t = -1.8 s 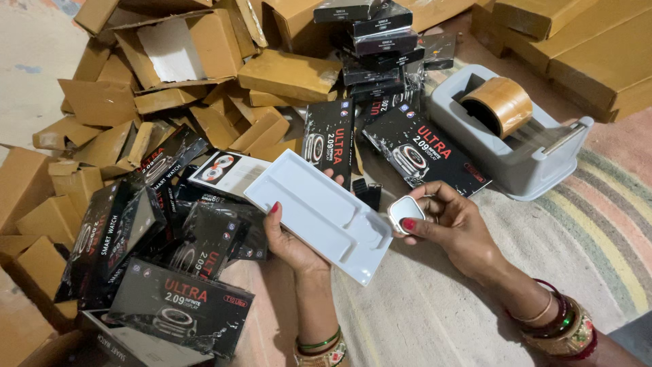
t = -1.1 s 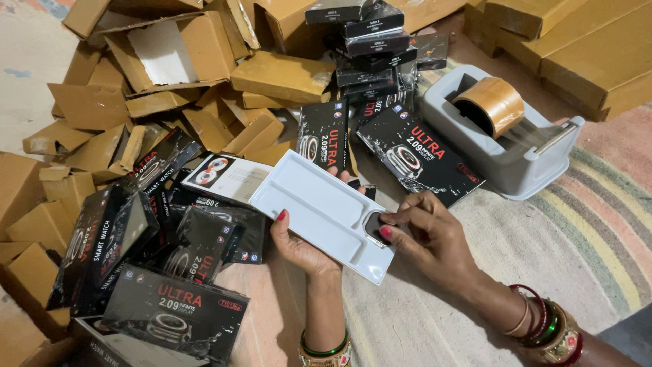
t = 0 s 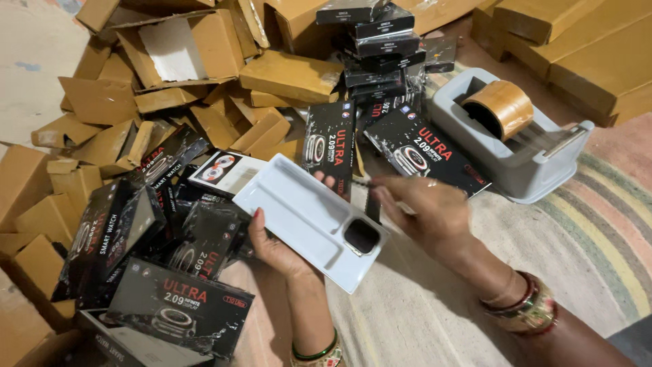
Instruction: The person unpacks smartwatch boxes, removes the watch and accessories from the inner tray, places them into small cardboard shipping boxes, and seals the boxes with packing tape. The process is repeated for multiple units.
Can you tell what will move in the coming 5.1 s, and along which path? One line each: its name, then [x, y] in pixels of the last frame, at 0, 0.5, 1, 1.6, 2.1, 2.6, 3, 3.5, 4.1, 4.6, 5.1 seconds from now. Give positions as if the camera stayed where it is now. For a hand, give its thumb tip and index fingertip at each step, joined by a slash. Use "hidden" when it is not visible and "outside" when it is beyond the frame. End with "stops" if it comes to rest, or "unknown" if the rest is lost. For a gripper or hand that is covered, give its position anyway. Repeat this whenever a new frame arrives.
white plastic watch tray: [311, 221] [313, 217] [270, 231] [311, 225] [323, 218] [249, 235] [252, 235] [271, 230] [333, 220] [292, 226] [290, 226]
smartwatch body: [361, 236] [339, 233] [320, 230] [360, 240] [329, 234] [299, 229] [303, 230] [322, 229] [332, 230] [341, 230] [339, 231]
black ribbed watch strap: [374, 204] [297, 227] [260, 240] [300, 231] [326, 239] [264, 254] [268, 254] [284, 251] [348, 244] [303, 248] [302, 248]
black watch strap with buckle: [375, 197] [375, 197] [369, 209] [379, 191] [305, 212] [227, 242] [231, 242] [248, 234] [319, 215] [271, 228] [269, 228]
white charging cable: [341, 246] [341, 246] [341, 246] [341, 246] [341, 246] [341, 246] [341, 246] [350, 227] [330, 190] [292, 198] [291, 200]
white paper leaflet: [352, 234] [352, 234] [352, 234] hidden hidden [338, 222] [360, 215] [398, 205] [384, 209] [373, 211] [365, 203]
left hand: [257, 211]/[290, 168] [262, 207]/[305, 170] [210, 232]/[249, 182] [256, 208]/[293, 173] [278, 200]/[314, 170] [187, 245]/[217, 193] [191, 241]/[221, 189] [209, 234]/[244, 183] [288, 203]/[320, 169] [229, 220]/[276, 172] [228, 220]/[273, 173]
right hand: [374, 195]/[378, 185] [343, 259]/[326, 246] [383, 205]/[368, 192] [372, 196]/[380, 187] [344, 249]/[337, 233] [353, 242]/[345, 209] [382, 209]/[383, 188] [354, 238]/[362, 232] [361, 207]/[370, 195] [375, 207]/[378, 194] [380, 186]/[385, 187]

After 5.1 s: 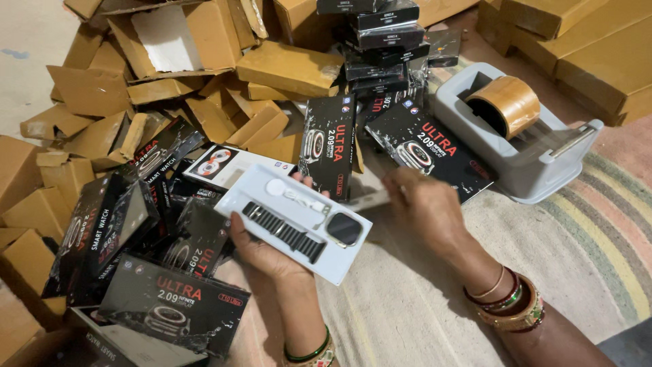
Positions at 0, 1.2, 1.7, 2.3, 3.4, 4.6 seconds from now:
white plastic watch tray: [293, 222] [332, 216] [312, 218] hidden hidden hidden
smartwatch body: [343, 228] hidden [371, 225] hidden hidden hidden
black ribbed watch strap: [305, 245] [348, 239] [323, 239] hidden hidden hidden
black watch strap with buckle: [272, 223] [317, 214] [291, 217] hidden hidden hidden
white charging cable: [295, 196] hidden [292, 183] hidden hidden hidden
white paper leaflet: [371, 200] [336, 197] [330, 211] hidden hidden hidden
black ULTRA smartwatch box lid: [429, 152] [429, 152] [417, 145] [321, 207] [413, 216] [414, 234]
left hand: [230, 215]/[277, 167] [282, 205]/[307, 164] [252, 212]/[292, 167] [261, 207]/[291, 170] [339, 190]/[339, 179] [216, 122]/[211, 131]
right hand: [387, 183]/[391, 184] [362, 211]/[359, 202] [412, 193]/[438, 135] [353, 263]/[346, 190] [466, 201]/[449, 188] [460, 208]/[458, 188]

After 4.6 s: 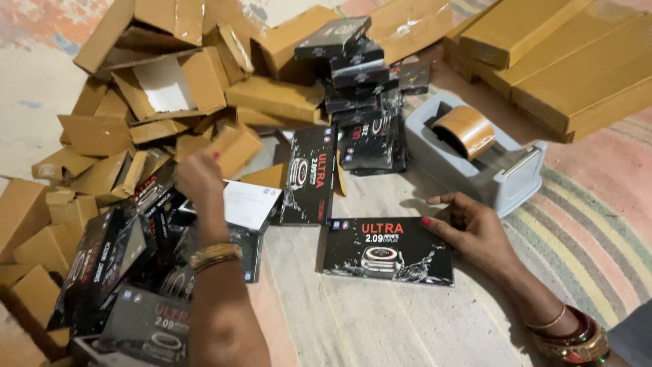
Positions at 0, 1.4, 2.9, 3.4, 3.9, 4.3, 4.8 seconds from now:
black ULTRA smartwatch box lid: [387, 250] [476, 213] [348, 245] [341, 246] [345, 240] [357, 263] [351, 265]
small brown cardboard shipping box: [226, 151] [297, 263] [340, 256] [342, 253] [338, 255] [351, 268] [347, 269]
left hand: [210, 155]/[205, 164] [349, 275]/[319, 246] [358, 279]/[358, 263] [357, 275]/[356, 260] [352, 262]/[299, 226] [354, 298]/[344, 308] [348, 296]/[304, 271]
right hand: [430, 224]/[429, 206] [597, 208]/[605, 181] [381, 211]/[380, 200] [390, 228]/[381, 216] [388, 215]/[390, 188] [405, 211]/[414, 174] [385, 273]/[395, 246]

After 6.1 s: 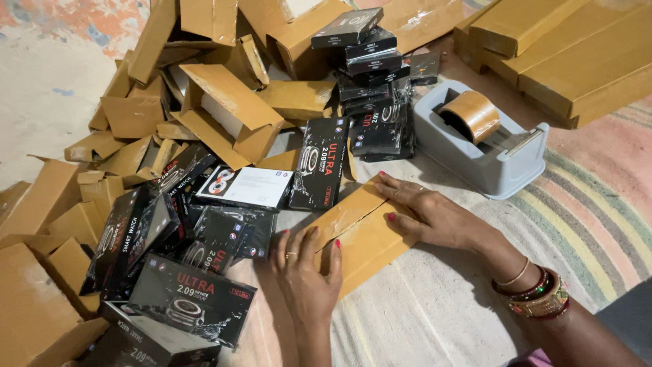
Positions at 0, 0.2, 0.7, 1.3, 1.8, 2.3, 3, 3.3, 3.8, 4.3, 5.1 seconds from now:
small brown cardboard shipping box: [354, 239] [355, 233] [356, 234] [357, 233] [357, 232] [353, 230] [351, 232] [347, 233] [361, 225] [355, 228] [347, 237]
strip of clear packing tape: hidden hidden hidden [499, 130] [518, 138] [535, 164] [337, 231] [336, 236] [340, 234] stops
left hand: [334, 244]/[317, 227] [386, 251]/[347, 214] [396, 259]/[348, 217] [399, 260]/[341, 206] [399, 257]/[342, 211] [395, 259]/[334, 209] [375, 266]/[300, 204] [371, 265]/[298, 205] [341, 261]/[286, 202] [377, 272]/[313, 223] [335, 254]/[281, 243]
right hand: [389, 218]/[376, 185] [390, 218]/[376, 186] [487, 172]/[497, 147] [509, 126]/[504, 132] [546, 142]/[549, 150] [554, 169]/[561, 168] [352, 225]/[353, 214] [347, 232]/[341, 165] [335, 257]/[336, 227] [360, 228]/[360, 190] [376, 209]/[380, 168]

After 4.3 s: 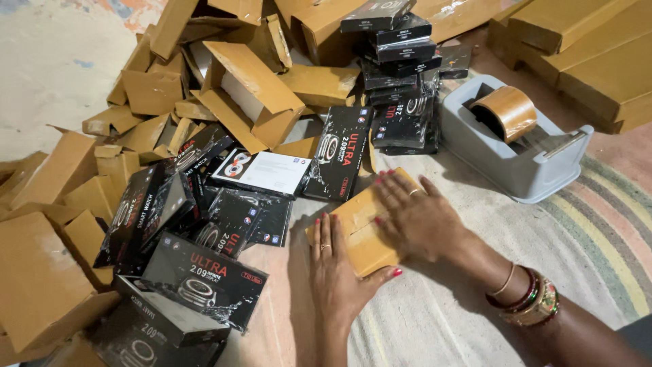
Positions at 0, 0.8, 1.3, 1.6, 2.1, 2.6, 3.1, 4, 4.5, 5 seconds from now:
small brown cardboard shipping box: [373, 222] [364, 230] [365, 231] [368, 233] [387, 230] [392, 230] [381, 233] [614, 39] outside [558, 23]
strip of clear packing tape: [361, 225] [357, 223] [359, 220] [364, 227] [380, 218] [381, 221] [383, 224] [618, 28] outside [570, 4]
left hand: [394, 268]/[330, 214] [352, 247]/[295, 233] [330, 245]/[300, 234] [322, 249]/[310, 231] [335, 283]/[341, 254] [352, 264]/[351, 242] [351, 264]/[351, 242] [328, 271]/[294, 243] [338, 267]/[301, 238] [342, 264]/[316, 237]
right hand: [378, 222]/[379, 183] [396, 203]/[401, 162] [401, 201]/[405, 164] [396, 190]/[406, 168] [451, 199]/[424, 179] [360, 261]/[353, 224] [412, 219]/[407, 183] outside [603, 40]/[640, 27] [380, 175]/[391, 164]

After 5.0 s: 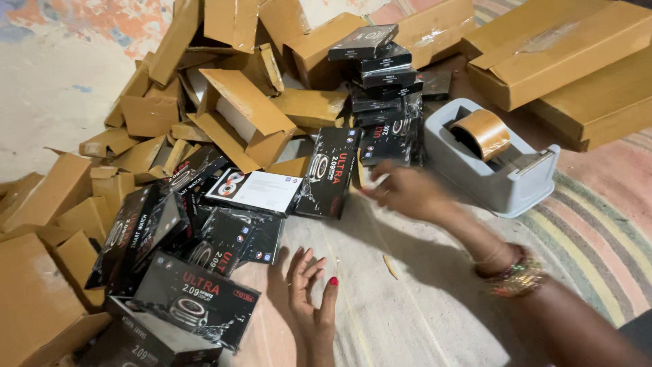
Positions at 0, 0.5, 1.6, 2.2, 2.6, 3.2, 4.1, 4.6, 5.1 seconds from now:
black ULTRA smartwatch box lid: [328, 172] [344, 196] [359, 227] [350, 235] [385, 178] [405, 175] stops
white plastic watch tray: hidden hidden [359, 242] [349, 256] [368, 238] [364, 230] [362, 225] [345, 233] [346, 208]
smartwatch body: hidden hidden hidden hidden [327, 215] [323, 229] [322, 229] hidden hidden
black ribbed watch straps: hidden hidden hidden hidden [386, 238] [365, 219] [363, 215] [351, 260] [351, 260]
white charging cable: hidden hidden hidden hidden [369, 256] [366, 249] [363, 238] hidden hidden
left hand: [334, 280]/[309, 253] [313, 255]/[306, 241] [342, 233]/[328, 204] [335, 235]/[337, 214] [334, 229]/[328, 209] [308, 229]/[307, 226] [309, 223]/[315, 221] [285, 228]/[301, 217] [315, 235]/[308, 219]
right hand: [370, 193]/[380, 183] [378, 195]/[370, 181] [381, 246]/[358, 211] [376, 258]/[350, 202] [394, 219]/[396, 171] [361, 273]/[350, 243] [379, 213]/[384, 197] [373, 247]/[361, 218] [391, 213]/[384, 192]

